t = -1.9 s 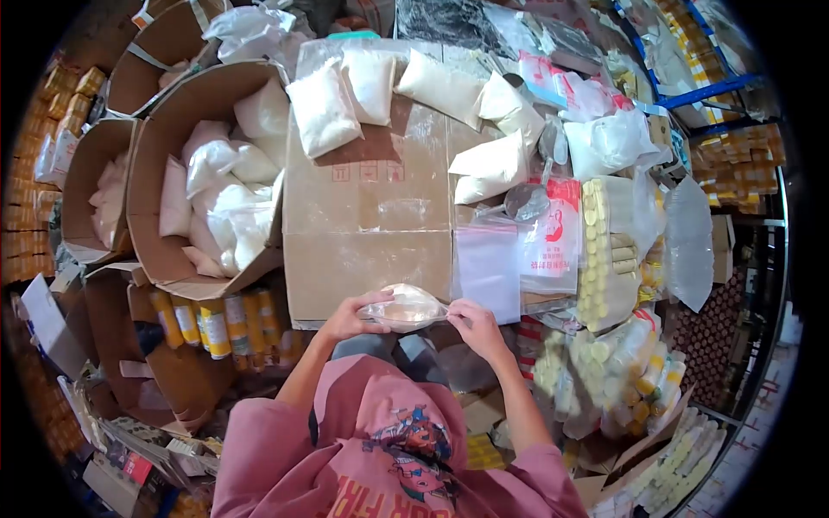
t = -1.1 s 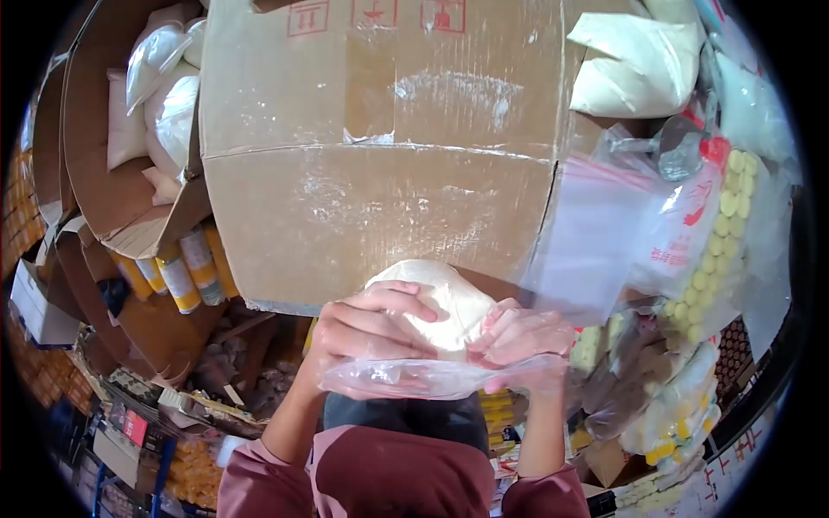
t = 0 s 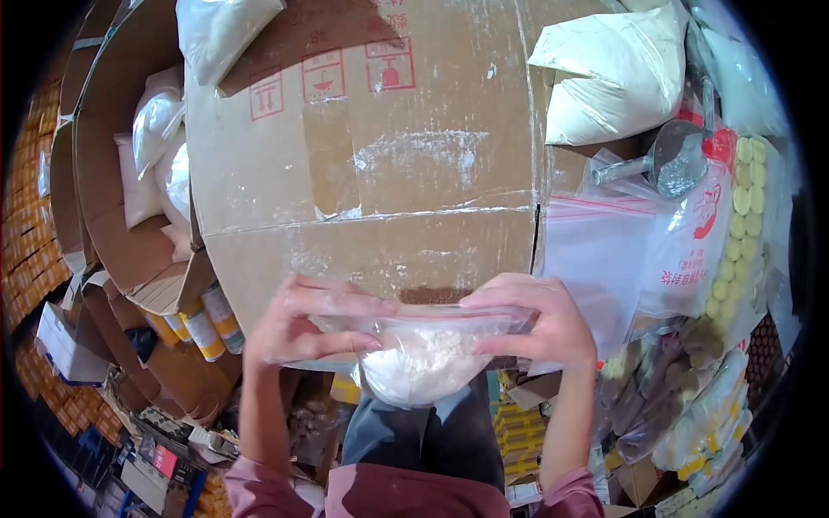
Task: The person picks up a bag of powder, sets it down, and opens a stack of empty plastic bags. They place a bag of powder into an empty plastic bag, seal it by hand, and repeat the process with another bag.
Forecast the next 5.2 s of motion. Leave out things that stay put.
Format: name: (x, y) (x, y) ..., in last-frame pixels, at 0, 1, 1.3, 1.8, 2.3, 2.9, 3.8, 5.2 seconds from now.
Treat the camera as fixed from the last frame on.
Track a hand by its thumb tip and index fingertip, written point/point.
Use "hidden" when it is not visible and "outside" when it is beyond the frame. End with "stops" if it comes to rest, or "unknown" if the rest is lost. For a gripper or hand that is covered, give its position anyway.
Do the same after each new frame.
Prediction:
zip bag of white powder: (421, 352) (425, 325) (425, 327) (425, 320) (426, 311) (420, 303) (419, 314) (436, 297)
left hand: (376, 351)/(390, 315) (383, 287)/(398, 274) (379, 286)/(385, 273) (401, 275)/(381, 261) (361, 262)/(349, 247) (382, 283)/(352, 217) (399, 279)/(375, 278) (361, 252)/(334, 252)
right hand: (478, 345)/(470, 296) (480, 280)/(471, 266) (465, 281)/(468, 275) (476, 265)/(490, 251) (496, 272)/(506, 258) (477, 268)/(490, 254) (445, 275)/(458, 282) (497, 268)/(495, 264)

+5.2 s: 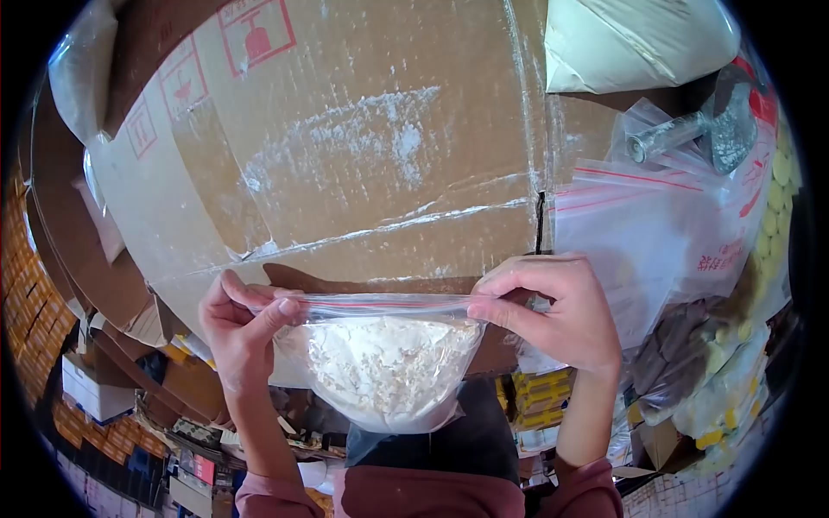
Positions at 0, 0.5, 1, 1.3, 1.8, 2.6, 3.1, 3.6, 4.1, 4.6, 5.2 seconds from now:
zip bag of white powder: (389, 360) (381, 361) (371, 361) (361, 365) (335, 365) (393, 375) (393, 370) (344, 360) (327, 361) (310, 365) (296, 368)
left hand: (289, 299)/(256, 307) (288, 301)/(256, 311) (289, 302)/(255, 309) (288, 303)/(256, 315) (288, 306)/(259, 313) (367, 332)/(370, 309) (347, 349)/(360, 318) (280, 341)/(270, 305) (279, 326)/(278, 314) (281, 321)/(278, 313) (285, 338)/(276, 311)
right hand: (478, 308)/(476, 298) (470, 314)/(470, 307) (432, 314)/(429, 309) (418, 311)/(420, 306) (378, 313)/(387, 306) (464, 312)/(448, 303) (433, 309)/(436, 303) (425, 315)/(432, 307) (378, 319)/(372, 311) (342, 318)/(332, 313) (310, 313)/(298, 309)

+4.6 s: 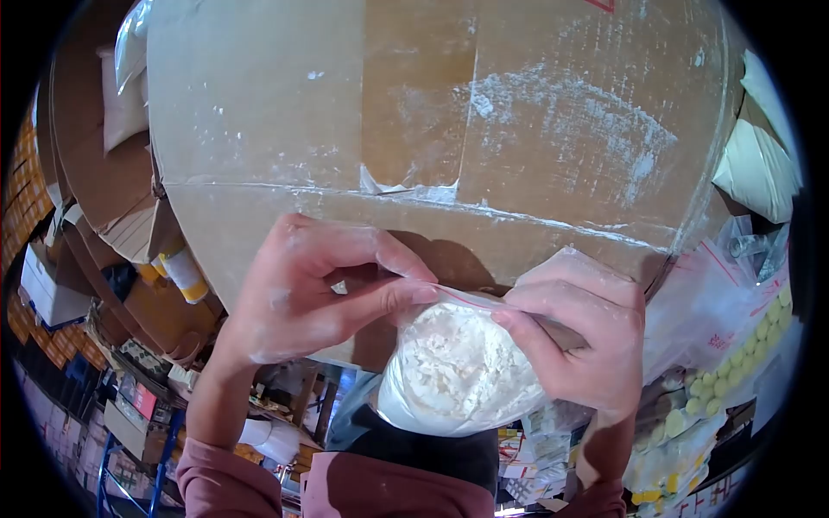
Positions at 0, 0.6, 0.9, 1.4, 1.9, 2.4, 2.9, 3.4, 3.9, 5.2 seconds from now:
zip bag of white powder: (460, 366) (441, 370) (431, 370) (429, 368) (439, 364) (475, 363) (467, 377) (504, 169) (514, 144) hidden
left hand: (419, 299)/(420, 287) (412, 321)/(413, 282) (413, 319)/(415, 265) (411, 310)/(413, 255) (380, 292)/(386, 281) (419, 407)/(384, 350) (454, 495)/(442, 393) (442, 385)/(384, 301) (604, 400)/(470, 73) unknown
right hand: (512, 314)/(519, 308) (471, 298)/(471, 292) (452, 295)/(451, 289) (432, 293)/(438, 287) (466, 306)/(485, 301) (545, 405)/(587, 361) (478, 432)/(521, 356) (553, 369)/(578, 326) (717, 379)/(686, 90) (603, 400)/(603, 392)

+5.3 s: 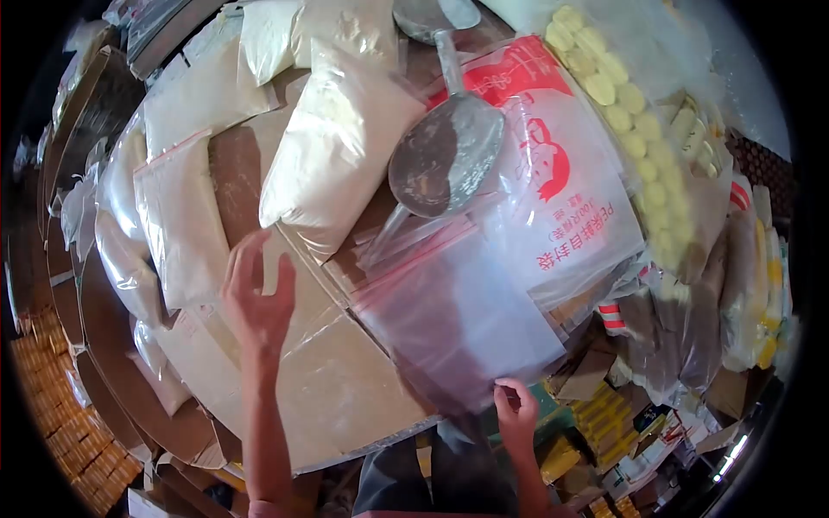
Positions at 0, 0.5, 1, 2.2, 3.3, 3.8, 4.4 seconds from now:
bag of cream-white powder: (337, 149) (337, 149) (337, 149) (287, 378) outside stops
empty clear zip bag: (460, 317) (460, 317) (460, 317) (460, 317) outside hidden hidden
metal scoop: (444, 158) (444, 158) (444, 158) (411, 155) (422, 174) stops
left hand: (281, 260)/(265, 236) (338, 200)/(281, 156) (323, 195)/(311, 178) (261, 352)/(233, 332) unknown
right hand: (498, 392)/(499, 385) (480, 298)/(482, 280) (431, 259)/(453, 226) (445, 270)/(446, 238) unknown

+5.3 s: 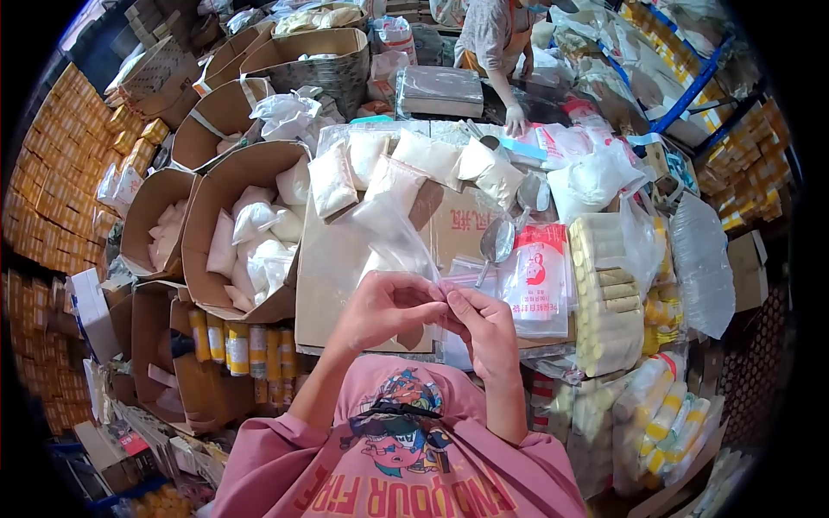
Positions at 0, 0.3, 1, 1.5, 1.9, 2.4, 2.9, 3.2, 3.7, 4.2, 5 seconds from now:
empty clear zip bag: (402, 243) (400, 245) (410, 246) (438, 282) (444, 303) (461, 305) (442, 318) (421, 320) (420, 330) (397, 318) (408, 318)
left hand: (441, 306)/(440, 301) (447, 309)/(441, 304) (456, 311)/(453, 312) (451, 341)/(445, 335) (435, 358)/(440, 341) (431, 350)/(433, 348) (412, 354)/(416, 350) (378, 316)/(377, 311) (413, 330)/(408, 324) (365, 303)/(362, 298) (385, 313)/(386, 304)
right hand: (454, 294)/(437, 285) (454, 295)/(440, 284) (470, 299)/(453, 291) (452, 321)/(446, 324) (440, 346)/(431, 354) (435, 349)/(434, 353) (419, 342)/(421, 354) (425, 335)/(426, 349) (415, 339)/(424, 350) (433, 337)/(439, 356) (427, 297)/(430, 286)

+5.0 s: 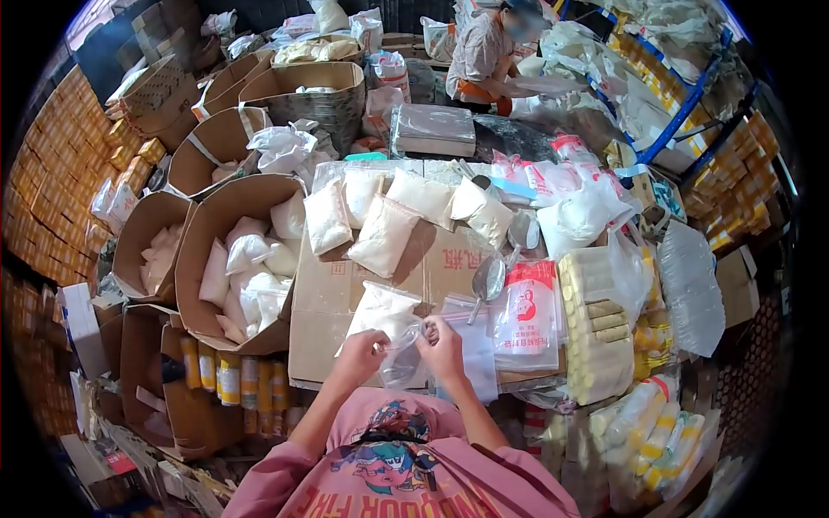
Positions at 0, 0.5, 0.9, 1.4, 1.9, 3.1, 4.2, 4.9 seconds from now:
bag of cream-white powder: (381, 319) (381, 319) (381, 319) (381, 319) (381, 319) (382, 326) (395, 272) (394, 288)
empty clear zip bag: (404, 356) (420, 345) (419, 347) (426, 339) (421, 319) (452, 354) (437, 392) (392, 379)
left hand: (382, 352)/(384, 343) (420, 376)/(417, 365) (409, 378)/(414, 374) (404, 368)/(393, 363) (387, 268)/(387, 283) (381, 290)/(381, 289) (387, 302)/(377, 300) (377, 360)/(372, 361)
right hand: (423, 337)/(426, 325) (433, 332)/(432, 327) (434, 335)/(439, 334) (450, 329)/(447, 327) (469, 308)/(470, 309) (496, 365)/(493, 366) (462, 396)/(458, 400) (413, 372)/(414, 372)

